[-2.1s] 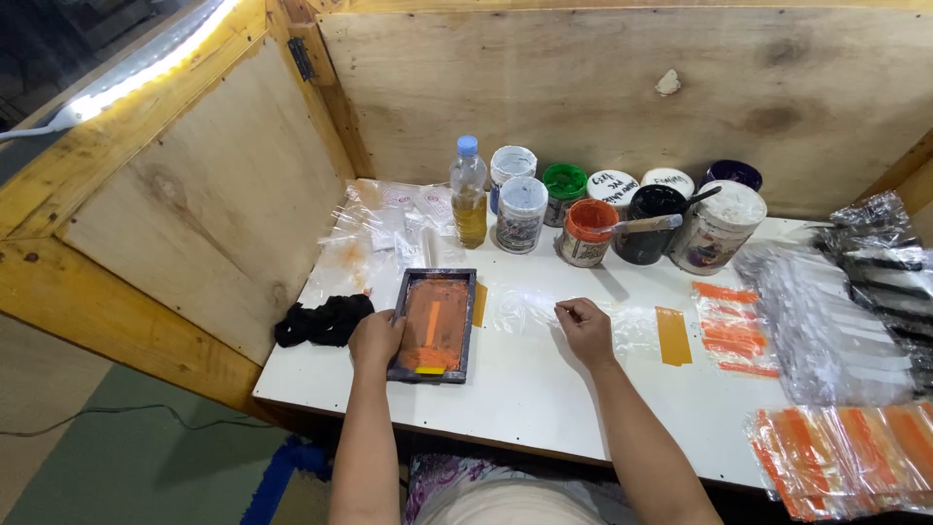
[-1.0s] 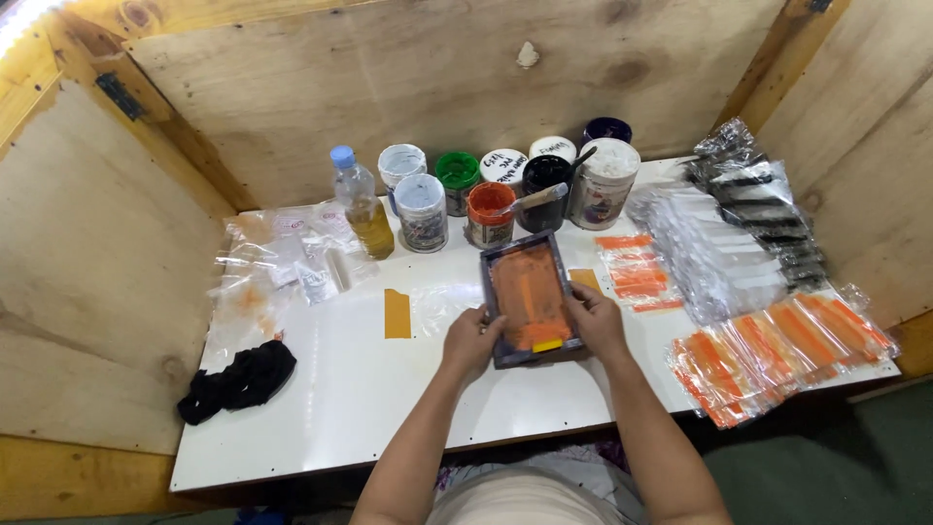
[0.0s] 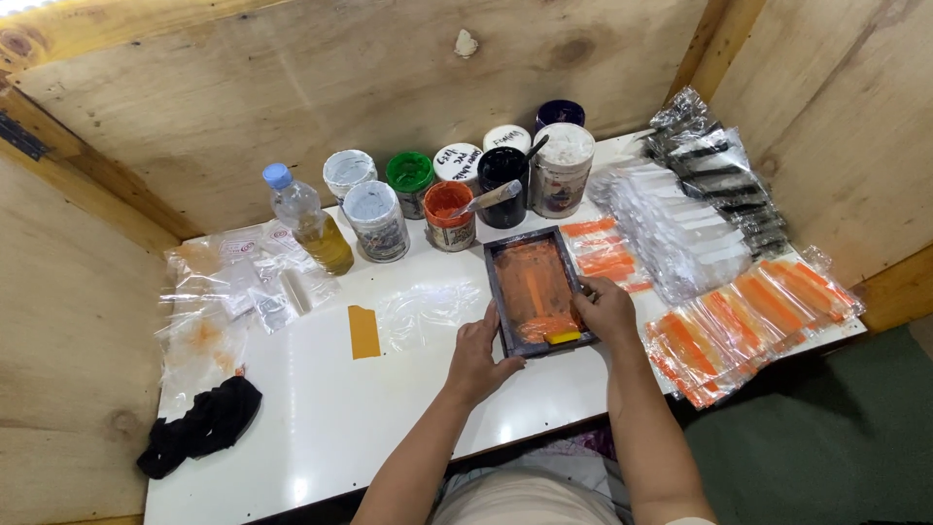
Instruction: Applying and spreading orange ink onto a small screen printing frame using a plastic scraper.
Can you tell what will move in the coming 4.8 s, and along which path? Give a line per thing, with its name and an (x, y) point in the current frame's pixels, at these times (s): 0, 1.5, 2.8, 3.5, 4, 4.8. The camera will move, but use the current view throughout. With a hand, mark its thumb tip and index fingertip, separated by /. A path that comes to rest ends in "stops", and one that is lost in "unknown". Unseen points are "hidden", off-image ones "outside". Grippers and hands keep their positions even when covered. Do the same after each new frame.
left hand: (521, 362)/(491, 305) (523, 357)/(495, 304) (537, 352)/(532, 327) (537, 353)/(529, 332) (535, 354)/(525, 333) (522, 339)/(517, 317)

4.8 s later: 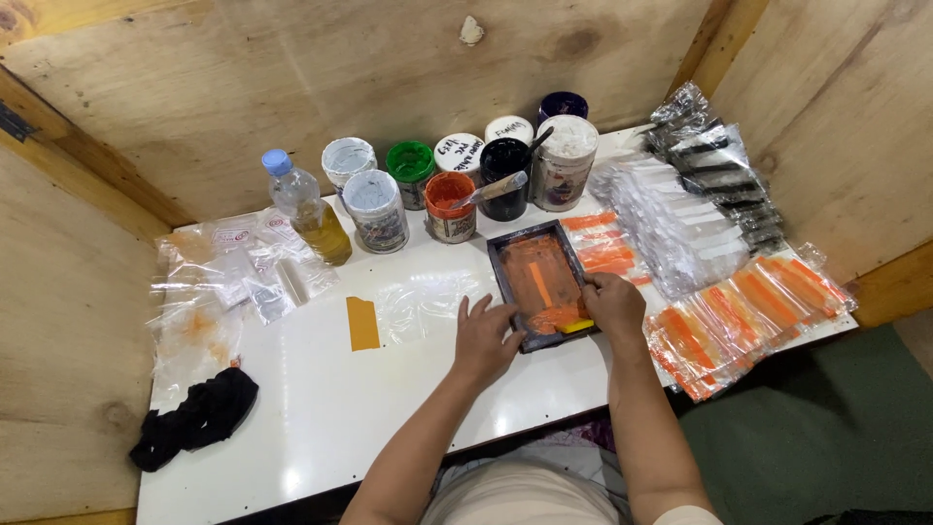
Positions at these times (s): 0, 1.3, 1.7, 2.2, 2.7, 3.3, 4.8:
yellow plastic scraper: (579, 324) (568, 307) (562, 324) (542, 261) (533, 270) stops
left hand: (524, 332)/(519, 311) (526, 343)/(507, 278) stops
right hand: (588, 287)/(584, 279) (572, 319)/(570, 313) (568, 331)/(566, 327) (543, 267)/(545, 265) (543, 283)/(542, 280) (552, 287)/(542, 279) (537, 284)/(536, 277)

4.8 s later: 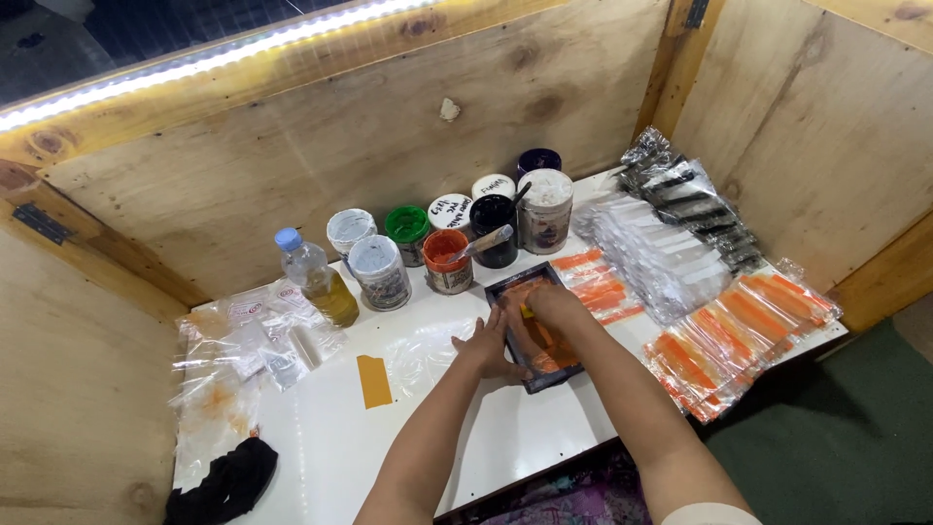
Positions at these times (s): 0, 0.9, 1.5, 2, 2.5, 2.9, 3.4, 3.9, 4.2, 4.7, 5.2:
yellow plastic scraper: (528, 308) (531, 310) (531, 309) (530, 310) (530, 308) (533, 292) (533, 311) (531, 310) (533, 310) (530, 311) (548, 344)
left hand: (533, 377)/(506, 316) (534, 376)/(505, 314) (533, 378)/(503, 314) (533, 377)/(503, 315) (533, 377)/(503, 315) (535, 378)/(507, 315) (537, 378)/(507, 316) (536, 377)/(507, 315) (530, 355)/(502, 303) (532, 384)/(507, 324) (536, 387)/(510, 327)
right hand: (536, 323)/(534, 316) (539, 321)/(536, 311) (538, 317)/(534, 309) (538, 320)/(535, 309) (532, 312)/(538, 306) (538, 294)/(534, 293) (543, 312)/(532, 308) (550, 316)/(542, 311) (544, 308)/(543, 310) (537, 309)/(535, 313) (556, 358)/(556, 346)

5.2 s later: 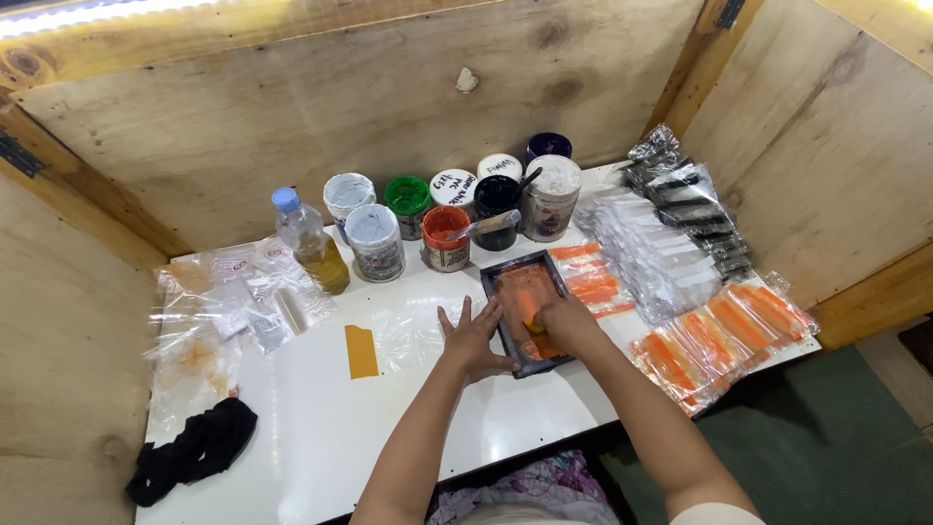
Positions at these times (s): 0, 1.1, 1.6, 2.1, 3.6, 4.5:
yellow plastic scraper: (535, 328) (532, 288) (524, 290) (532, 322) (525, 276) (530, 313)
left hand: (522, 370)/(501, 308) (505, 328)/(488, 276) (506, 328)/(488, 276) (508, 329)/(488, 276) (530, 364)/(506, 314) (530, 361)/(506, 313)
right hand: (541, 342)/(542, 331) (534, 292)/(531, 291) (529, 290)/(528, 291) (543, 336)/(543, 322) (528, 278)/(523, 278) (542, 320)/(537, 315)

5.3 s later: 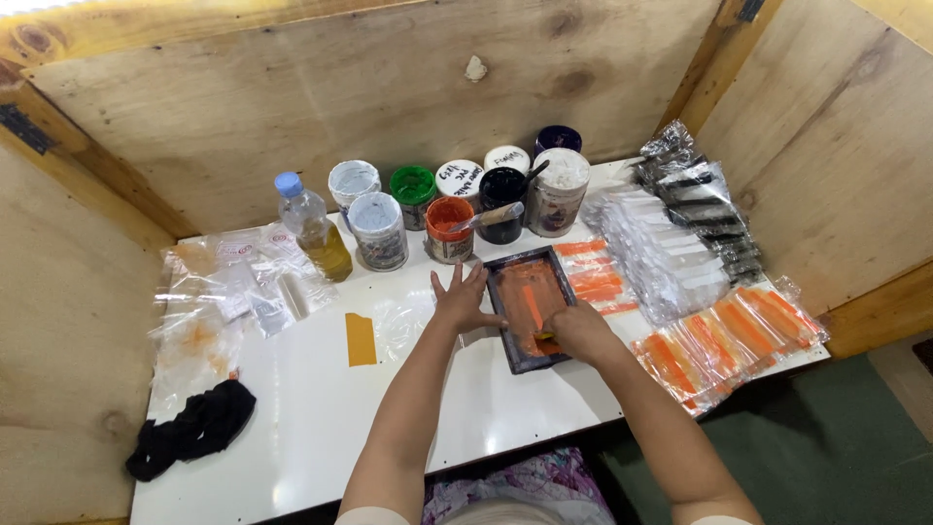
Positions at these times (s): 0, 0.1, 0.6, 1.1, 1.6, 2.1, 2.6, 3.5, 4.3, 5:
yellow plastic scraper: (544, 337) (544, 337) (535, 277) (525, 283) (538, 327) (544, 341) (546, 340) (527, 286) (545, 315) (523, 285)
left hand: (511, 324)/(486, 272) (512, 326)/(488, 272) (514, 328)/(493, 273) (514, 328)/(492, 273) (513, 329)/(493, 274) (522, 335)/(500, 283) (522, 352)/(502, 301) (520, 351)/(501, 300) (517, 349)/(499, 303) (513, 347)/(496, 303)
right hand: (558, 341)/(549, 338) (558, 342)/(551, 338) (536, 285)/(531, 280) (534, 281)/(529, 281) (547, 336)/(547, 329) (566, 342)/(554, 343) (561, 343)/(549, 339) (536, 289)/(528, 285) (549, 323)/(550, 318) (528, 288)/(525, 284)

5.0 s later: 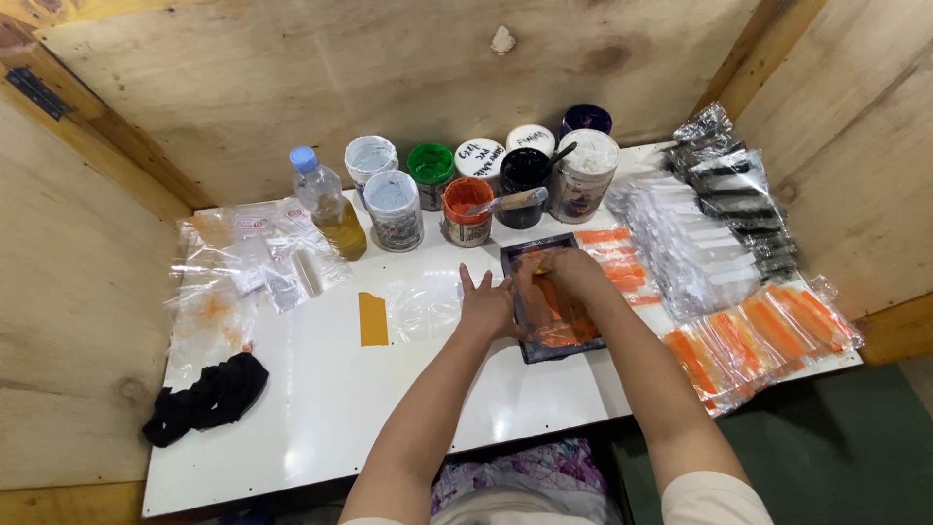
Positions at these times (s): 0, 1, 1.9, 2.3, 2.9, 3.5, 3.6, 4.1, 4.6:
yellow plastic scraper: (541, 273) (552, 270) (546, 279) (554, 308) (571, 297) (562, 294) (569, 307) (559, 276) (546, 279)
right hand: (546, 276)/(544, 272) (559, 272)/(557, 270) (557, 281)/(554, 279) (559, 328)/(563, 317) (576, 302)/(574, 302) (576, 300)/(576, 297) (578, 319)/(574, 312) (564, 281)/(560, 279) (553, 280)/(554, 282)

